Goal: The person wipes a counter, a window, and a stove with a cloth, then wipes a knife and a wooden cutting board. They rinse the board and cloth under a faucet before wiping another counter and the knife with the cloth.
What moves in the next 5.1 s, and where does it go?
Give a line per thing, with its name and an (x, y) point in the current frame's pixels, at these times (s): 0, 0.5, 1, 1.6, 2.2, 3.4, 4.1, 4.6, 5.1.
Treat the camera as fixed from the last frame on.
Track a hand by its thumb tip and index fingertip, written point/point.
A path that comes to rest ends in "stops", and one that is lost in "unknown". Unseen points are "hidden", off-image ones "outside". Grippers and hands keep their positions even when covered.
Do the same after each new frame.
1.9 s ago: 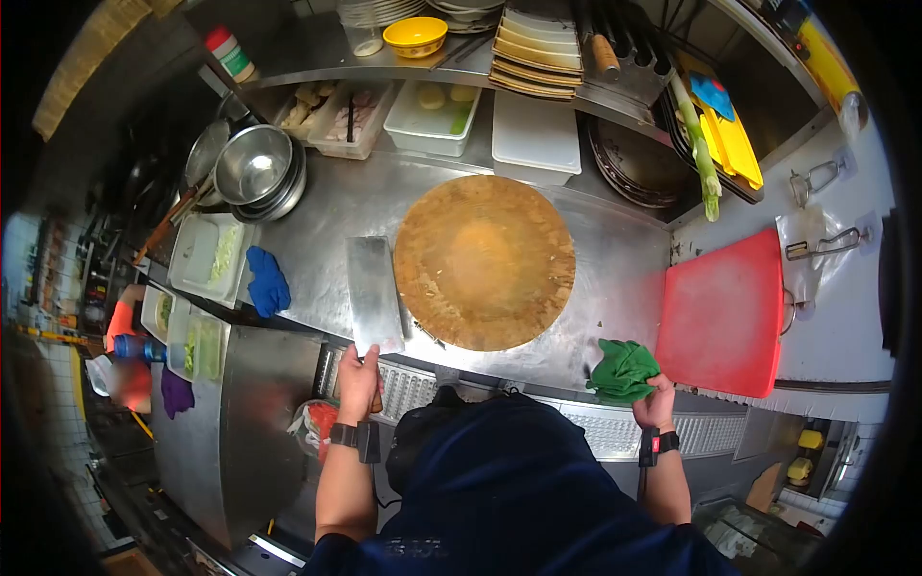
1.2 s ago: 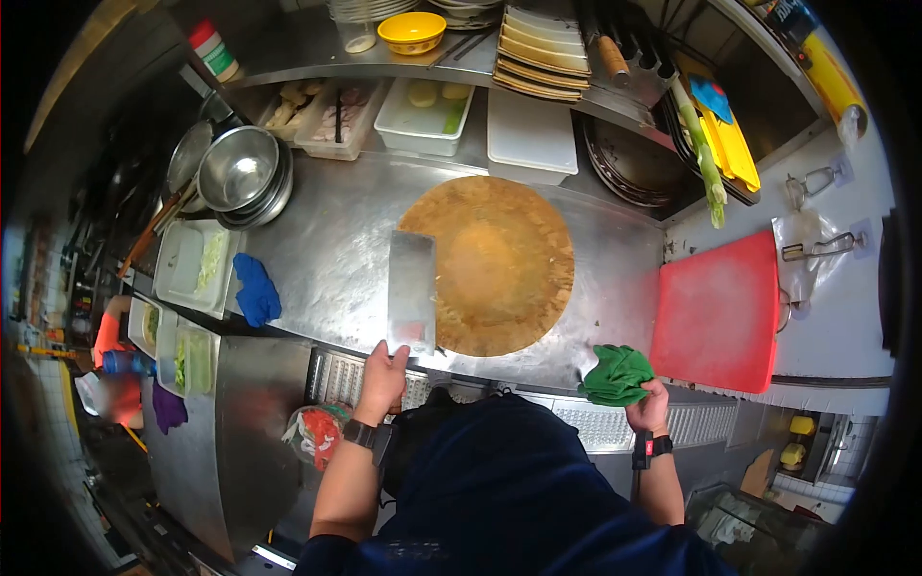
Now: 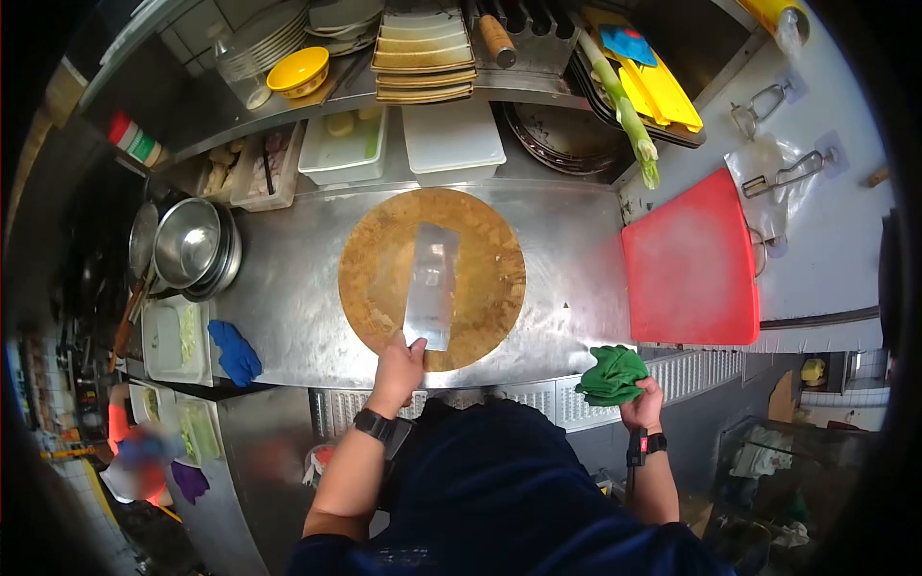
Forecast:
steel cleaver with wooden handle: (431, 291) (395, 254) (436, 249) (455, 279) (395, 302) (477, 326) (501, 423) (281, 549) (296, 512)
green cloth: (611, 374) (616, 388) (607, 406) (596, 414) (586, 433) (642, 495) (654, 479) (603, 468) (508, 486)
left hand: (414, 340)/(406, 341) (396, 302)/(388, 307) (416, 289)/(408, 290) (416, 311)/(410, 303) (377, 348)/(369, 350) (479, 371)/(473, 372) (492, 476)/(482, 478) outside (313, 535)/(312, 533)
right hand: (639, 382)/(626, 358) (638, 402)/(631, 381) (634, 422)/(627, 399) (621, 429)/(616, 407) (613, 445)/(606, 421) (659, 505)/(658, 486) (673, 487)/(668, 467) (629, 467)/(616, 451) (547, 491)/(524, 471)

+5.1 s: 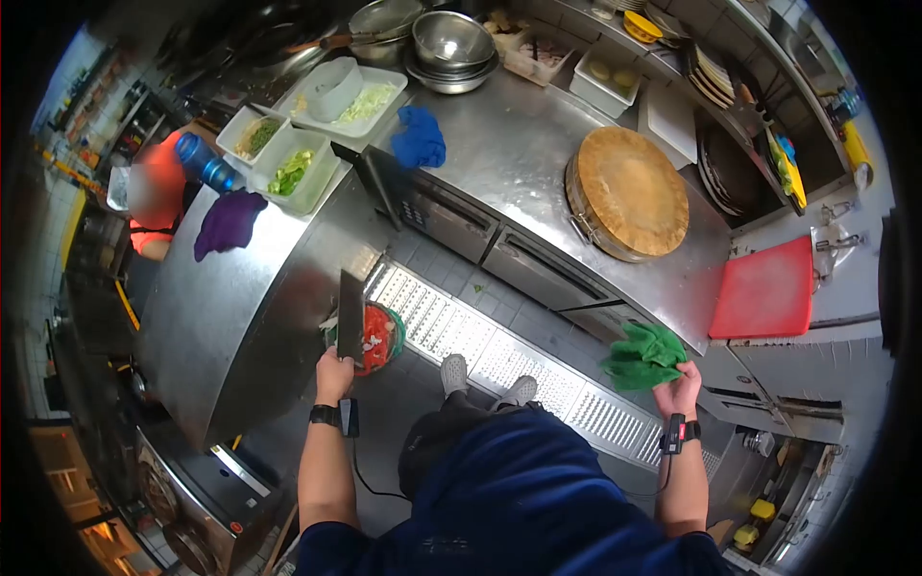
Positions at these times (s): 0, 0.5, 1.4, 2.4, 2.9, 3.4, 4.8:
steel cleaver with wooden handle: (350, 320) (498, 186) (698, 307) (649, 243) (586, 299) (695, 280) (691, 282)
green cloth: (644, 356) (696, 345) (707, 272) (661, 338) (703, 322) (702, 342) (686, 367)
left hand: (347, 358)/(345, 356) (474, 346)/(486, 284) (643, 366)/(688, 340) (641, 306)/(643, 315) (569, 349)/(564, 356) (646, 348)/(694, 328) (686, 345)/(688, 335)
right hand: (681, 363)/(666, 342) (729, 372)/(721, 342) (738, 326)/(723, 287) (698, 309)/(678, 291) (736, 311)/(720, 280) (745, 314)/(727, 274) (717, 344)/(705, 327)

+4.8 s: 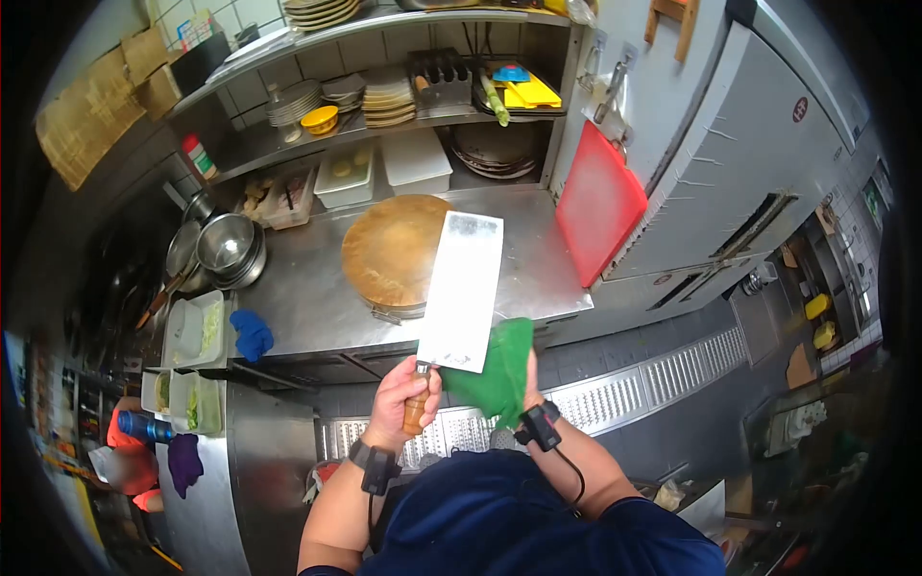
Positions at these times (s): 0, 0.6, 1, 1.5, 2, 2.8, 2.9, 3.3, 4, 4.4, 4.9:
steel cleaver with wooden handle: (461, 297) (382, 351) (336, 336) (310, 269) (310, 269) (310, 269) (310, 269) (310, 269) hidden hidden hidden
green cloth: (497, 373) (540, 345) (556, 333) (477, 329) (430, 348) (433, 341) (452, 329) (546, 332) (772, 403) (823, 334) (841, 307)
round wooden cutting board: (401, 253) (401, 253) (401, 253) (401, 253) (407, 250) (424, 255) (436, 252) (525, 287) (754, 375) (807, 329) (829, 309)
left hand: (423, 381)/(432, 366) (399, 408)/(396, 401) (359, 385)/(345, 363) (343, 284)/(330, 278) (354, 249)/(354, 246) (364, 269)/(375, 276) (369, 273)/(383, 278) (421, 293)/(441, 305) (693, 346)/(697, 364) (766, 310)/(769, 329) (803, 294)/(803, 306)
right hand: (521, 326)/(486, 328) (552, 335)/(538, 334) (568, 318)/(555, 315) (477, 313)/(479, 300) (425, 323)/(427, 324) (453, 321)/(438, 320) (472, 309)/(459, 311) (552, 308)/(539, 303) (781, 380)/(774, 374) (826, 328)/(824, 327) (842, 299)/(839, 297)

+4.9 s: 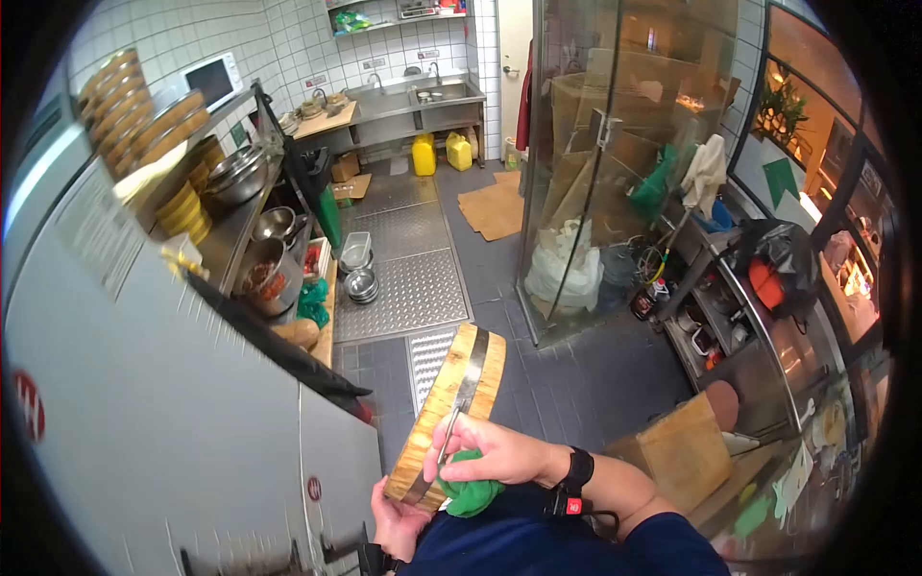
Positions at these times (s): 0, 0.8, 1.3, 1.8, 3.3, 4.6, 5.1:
green cloth: (470, 488) (384, 145) (390, 99) (381, 75) (395, 99) (388, 97) (397, 92)
round wooden cutting board: (448, 413) (392, 176) (391, 125) (386, 98) (384, 112) (379, 120) (379, 120)
left hand: (389, 476)/(416, 460) (354, 211)/(373, 212) (367, 140)/(379, 138) (365, 112)/(376, 112) (370, 111)/(371, 116) (362, 90)/(366, 98) (367, 90)/(371, 93)
right hand: (443, 476)/(432, 452) (381, 141)/(380, 139) (385, 99)/(383, 99) (380, 75)/(380, 73) (393, 98)/(393, 101) (387, 94)/(388, 93) (387, 95)/(383, 91)

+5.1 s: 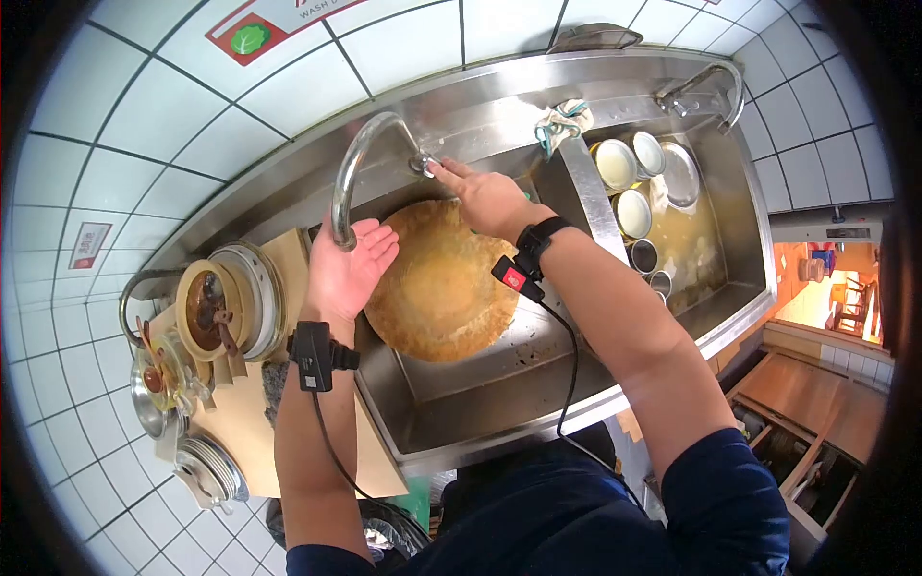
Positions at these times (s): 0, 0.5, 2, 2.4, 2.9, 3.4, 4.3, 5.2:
green cloth: (530, 196) (529, 198) (368, 272) (350, 271) (352, 271) (369, 260) (378, 272) (367, 269)
left hand: (338, 215)/(376, 223) (341, 206)/(385, 229) (321, 251)/(338, 247) (310, 242)/(331, 235) (340, 278)/(338, 239) (317, 289)/(325, 238) (359, 270)/(373, 252) (348, 259)/(359, 261)
right hand: (471, 204)/(434, 165) (473, 204)/(430, 169) (397, 256)/(400, 252) (381, 256)/(376, 240) (379, 258)/(366, 231) (415, 213)/(403, 210) (383, 223)/(371, 213) (365, 252)/(354, 262)

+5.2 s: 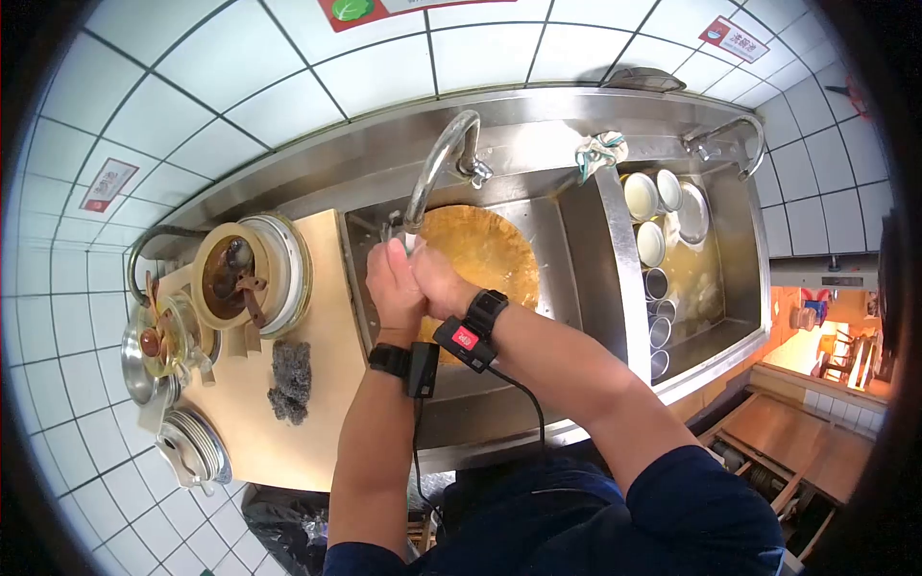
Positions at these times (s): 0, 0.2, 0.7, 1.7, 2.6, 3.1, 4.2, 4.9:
green cloth: (411, 258) (408, 258) (417, 261) (413, 260) (416, 254) (417, 255) (426, 247) hidden
left hand: (399, 245)/(405, 250) (386, 238)/(408, 243) (389, 245)/(398, 227) (388, 244)/(407, 233) (394, 242)/(407, 233) (395, 244)/(415, 237) (410, 242)/(416, 231) (426, 245)/(431, 249)
right hand: (401, 244)/(387, 253) (412, 237)/(408, 245) (422, 216)/(399, 221) (415, 226)/(406, 241) (477, 193)/(482, 175) (474, 183)/(483, 183) (448, 215)/(447, 199) (429, 230)/(407, 246)

